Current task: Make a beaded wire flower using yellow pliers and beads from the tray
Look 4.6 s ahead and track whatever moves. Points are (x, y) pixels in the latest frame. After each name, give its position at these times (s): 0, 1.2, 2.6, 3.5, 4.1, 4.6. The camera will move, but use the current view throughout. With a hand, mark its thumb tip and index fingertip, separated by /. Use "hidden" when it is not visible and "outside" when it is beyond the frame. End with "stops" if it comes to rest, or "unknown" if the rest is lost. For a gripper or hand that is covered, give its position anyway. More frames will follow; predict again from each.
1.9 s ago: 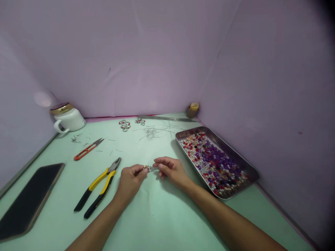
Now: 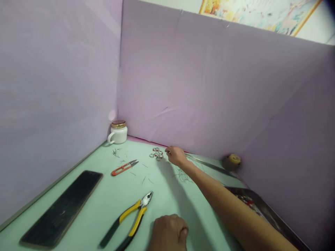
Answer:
left hand: (183, 233)/(190, 235) (193, 234)/(193, 239) (185, 228)/(189, 234) (183, 227)/(187, 235) (181, 228)/(186, 234) (181, 230)/(187, 234)
right hand: (169, 154)/(165, 153) (294, 235)/(283, 221) (201, 169)/(201, 172) (207, 151)/(207, 154) (224, 137)/(217, 139) (210, 144)/(210, 145)

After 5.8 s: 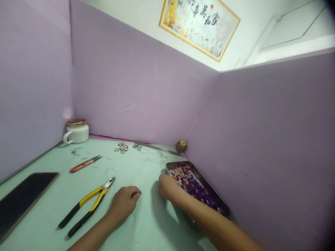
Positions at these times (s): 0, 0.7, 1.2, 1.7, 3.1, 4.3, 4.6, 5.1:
yellow and black pliers: (94, 199) (94, 199) (94, 199) (94, 199) (94, 199) (99, 196) (105, 203) (119, 214)
thin wire strand: (163, 194) (141, 198) (139, 200) (140, 199) (144, 207) (149, 200) (153, 195) (155, 190)
left hand: (138, 193)/(141, 198) (144, 192)/(143, 199) (143, 194)/(138, 201) (139, 190)/(140, 191) (140, 208)/(138, 212) (97, 208)/(95, 199) (97, 225)/(100, 217) (111, 246)/(130, 221)
right hand: (164, 189)/(162, 185) (140, 196)/(144, 193) (142, 198)/(144, 191) (144, 199)/(145, 189) (149, 193)/(147, 196) (156, 200)/(154, 199) (156, 199)/(157, 200) (161, 194)/(162, 196)

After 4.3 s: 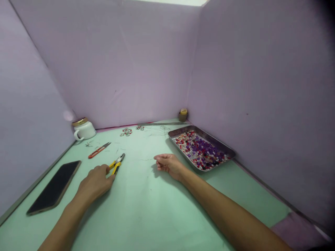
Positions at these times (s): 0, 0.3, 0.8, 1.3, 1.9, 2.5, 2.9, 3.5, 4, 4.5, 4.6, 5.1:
yellow and black pliers: (113, 169) (118, 172) (125, 173) (126, 173) (124, 173) (130, 179) (130, 177) (132, 179) (113, 169) (133, 180) (133, 181) (121, 172)
thin wire strand: (151, 160) (154, 157) (155, 153) (154, 152) (151, 154) (148, 161) (151, 156) (148, 159) (148, 162) (149, 158) (149, 158) (151, 163)
left hand: (112, 175)/(110, 171) (114, 184)/(115, 180) (122, 190)/(134, 175) (123, 190)/(134, 175) (122, 192)/(130, 179) (125, 198)/(136, 186) (126, 195)/(140, 179) (128, 199)/(140, 183) (117, 182)/(122, 172) (129, 199)/(142, 182) (129, 199)/(140, 186) (118, 190)/(120, 179)
right hand: (156, 158)/(156, 159) (158, 159)/(159, 159) (161, 154)/(162, 155) (160, 154)/(162, 155) (158, 155)/(160, 156) (152, 163)/(151, 166) (157, 154)/(153, 157) (153, 158)/(149, 161) (153, 160)/(150, 163) (153, 159)/(149, 163) (153, 160)/(149, 164) (155, 161)/(151, 166)

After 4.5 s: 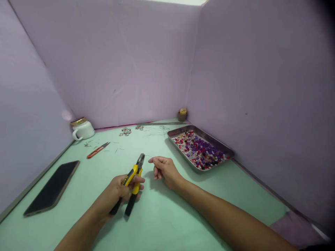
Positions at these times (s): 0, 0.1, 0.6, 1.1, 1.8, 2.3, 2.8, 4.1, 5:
yellow and black pliers: (132, 180) (133, 181) (121, 172) (136, 183) (132, 181) (128, 179) (134, 181) (134, 184) (136, 181)
thin wire strand: (148, 158) (148, 158) (151, 163) (150, 162) (148, 164) (147, 167) (149, 164) (152, 162) (152, 161)
left hand: (129, 199)/(142, 182) (128, 198)/(140, 185) (117, 190)/(120, 179) (131, 205)/(140, 190) (128, 200)/(135, 190) (124, 198)/(131, 189) (126, 202)/(138, 191) (126, 207)/(134, 194) (129, 201)/(134, 192)
right hand: (153, 159)/(149, 162) (152, 160)/(148, 164) (154, 161)/(151, 165) (153, 163)/(153, 174) (153, 164)/(151, 174) (150, 166)/(148, 171) (152, 165)/(149, 168) (155, 164)/(153, 168) (155, 163)/(154, 169)

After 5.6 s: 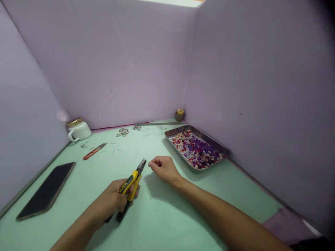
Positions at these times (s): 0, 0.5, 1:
yellow and black pliers: (131, 185) (130, 184) (125, 179)
left hand: (122, 208)/(129, 193) (124, 206)/(130, 193) (123, 197)/(127, 187)

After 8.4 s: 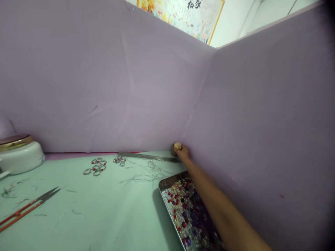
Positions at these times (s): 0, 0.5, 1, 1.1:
small brown spool with yellow top: (177, 149) (175, 150) (183, 162) (183, 162)
right hand: (175, 149)/(177, 146) (174, 152)/(179, 148) (148, 232)/(146, 230) outside

